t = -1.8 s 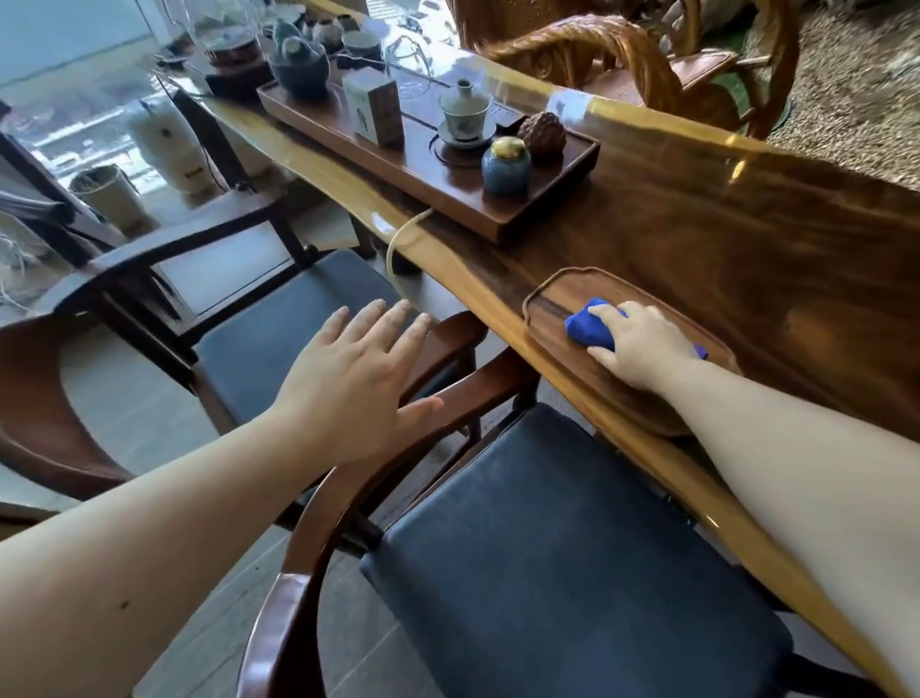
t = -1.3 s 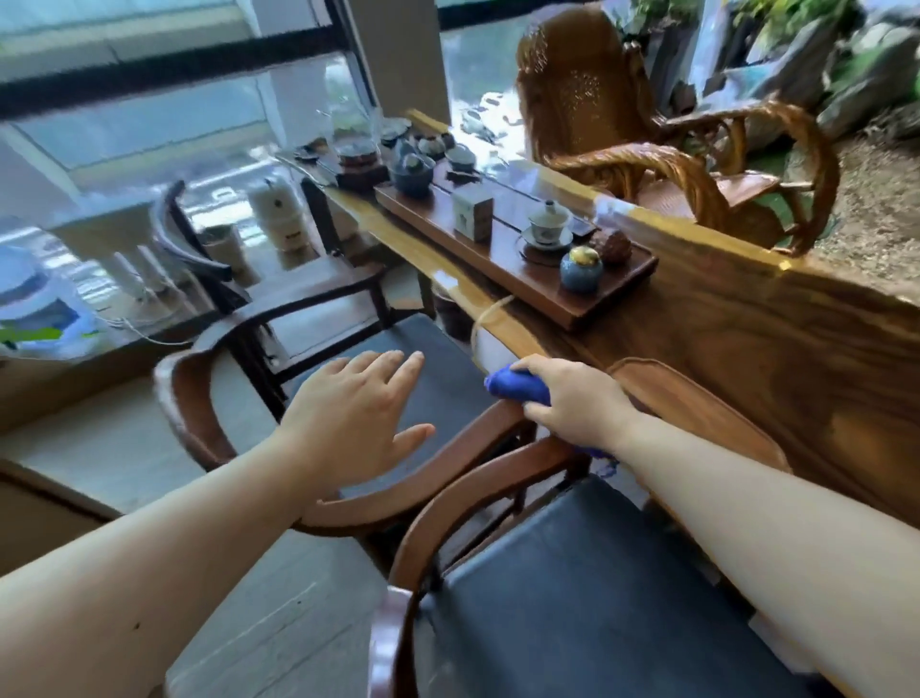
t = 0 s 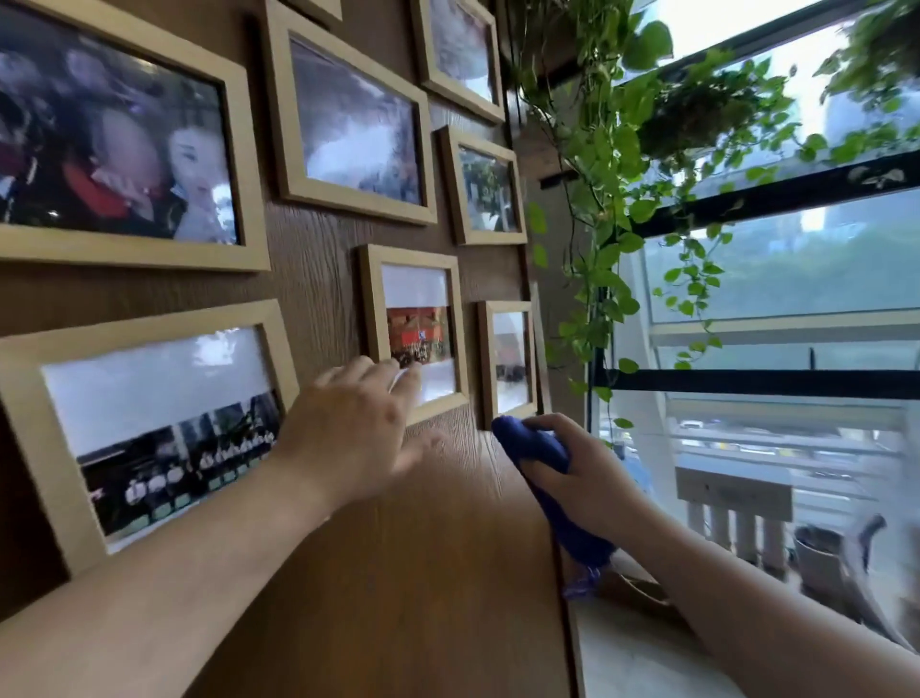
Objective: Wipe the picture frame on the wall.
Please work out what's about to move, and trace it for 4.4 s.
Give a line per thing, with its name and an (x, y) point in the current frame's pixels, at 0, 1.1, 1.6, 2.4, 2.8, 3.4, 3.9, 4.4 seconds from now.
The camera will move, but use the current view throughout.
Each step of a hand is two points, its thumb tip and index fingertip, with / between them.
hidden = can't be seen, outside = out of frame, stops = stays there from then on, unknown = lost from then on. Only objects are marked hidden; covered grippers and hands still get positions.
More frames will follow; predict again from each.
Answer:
blue cloth: (549, 482) (411, 289) (403, 313) (447, 359) (429, 382) (525, 329) (508, 332) (514, 344)
left hand: (442, 435)/(411, 368) (406, 344)/(374, 258) (399, 351)/(378, 253) (412, 347)/(378, 251) (416, 347)/(381, 249) (476, 331)/(461, 265) (507, 345)/(501, 286) (502, 358)/(506, 291)
right hand: (520, 460)/(520, 424) (421, 308)/(405, 276) (411, 339)/(397, 297) (459, 364)/(434, 358) (444, 381)/(416, 382) (525, 345)/(514, 318) (507, 348)/(500, 318) (514, 358)/(504, 333)

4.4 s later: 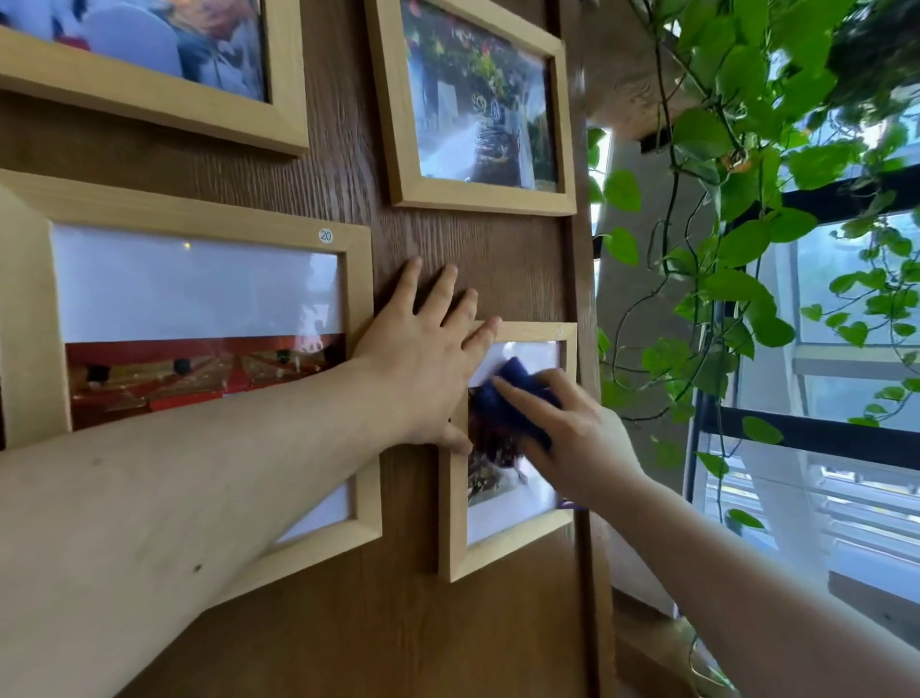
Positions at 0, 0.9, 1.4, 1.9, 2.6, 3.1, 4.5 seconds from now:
blue cloth: (517, 403) (550, 490) (574, 493) (512, 317) outside outside (221, 19)
left hand: (483, 433)/(503, 299) (483, 437)/(504, 302) (483, 438)/(503, 302) (455, 331)/(459, 169) outside outside outside
right hand: (518, 430)/(499, 379) (571, 516)/(532, 484) (600, 522)/(558, 488) (531, 345)/(495, 301) outside outside (232, 69)/outside

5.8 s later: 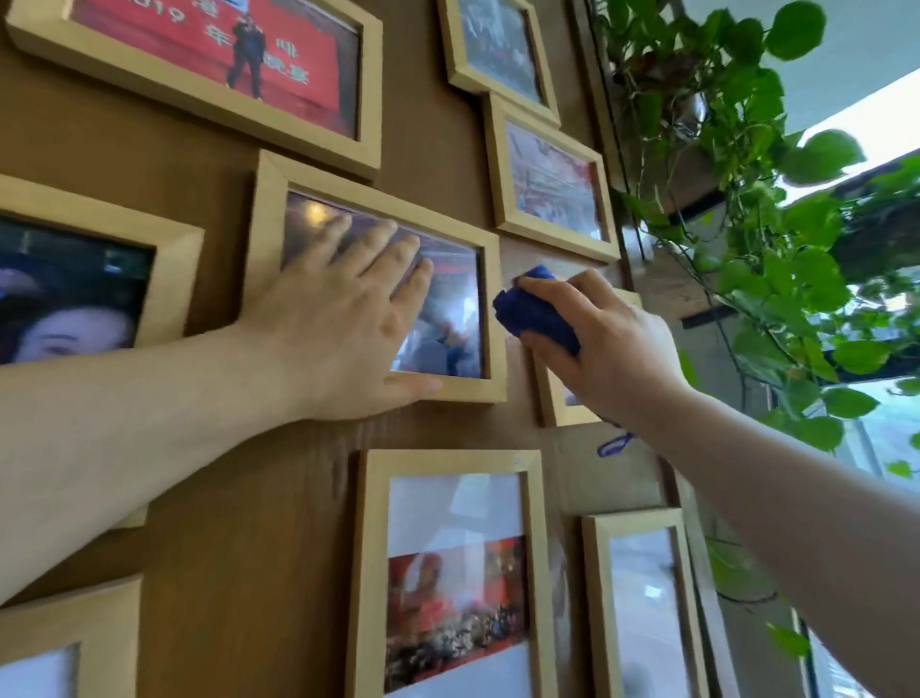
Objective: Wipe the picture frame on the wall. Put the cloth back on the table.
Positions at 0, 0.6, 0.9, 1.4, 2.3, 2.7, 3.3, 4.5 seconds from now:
blue cloth: (539, 312) (621, 330) (566, 323) (627, 345) (588, 383) (653, 381) (668, 387) hidden
left hand: (453, 370)/(424, 245) (586, 371)/(556, 268) (576, 382)/(545, 280) (580, 384)/(544, 279) (579, 383)/(544, 281) (574, 383)/(542, 280) (615, 387)/(585, 289) unknown
right hand: (529, 333)/(531, 278) (611, 333)/(615, 298) (562, 338)/(562, 300) (623, 344)/(626, 320) (589, 398)/(574, 366) (655, 399)/(645, 372) (675, 406)/(660, 370) unknown

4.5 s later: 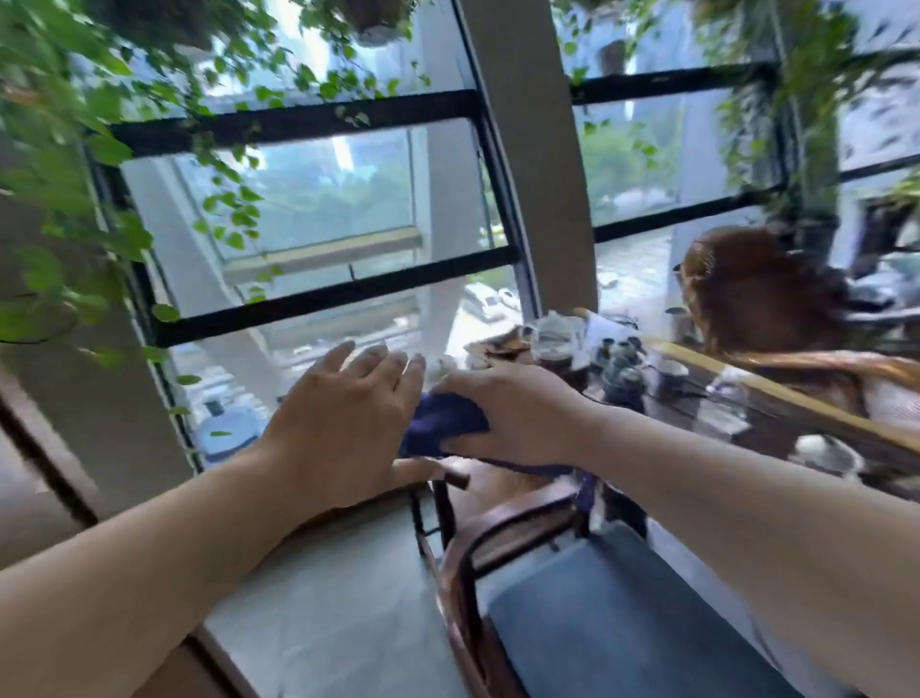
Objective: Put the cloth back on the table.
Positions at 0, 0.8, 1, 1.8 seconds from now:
blue cloth: (443, 423) outside outside outside
left hand: (445, 462)/(403, 365) (710, 650)/(712, 659) outside outside
right hand: (437, 441)/(433, 395) outside/(867, 693) outside outside

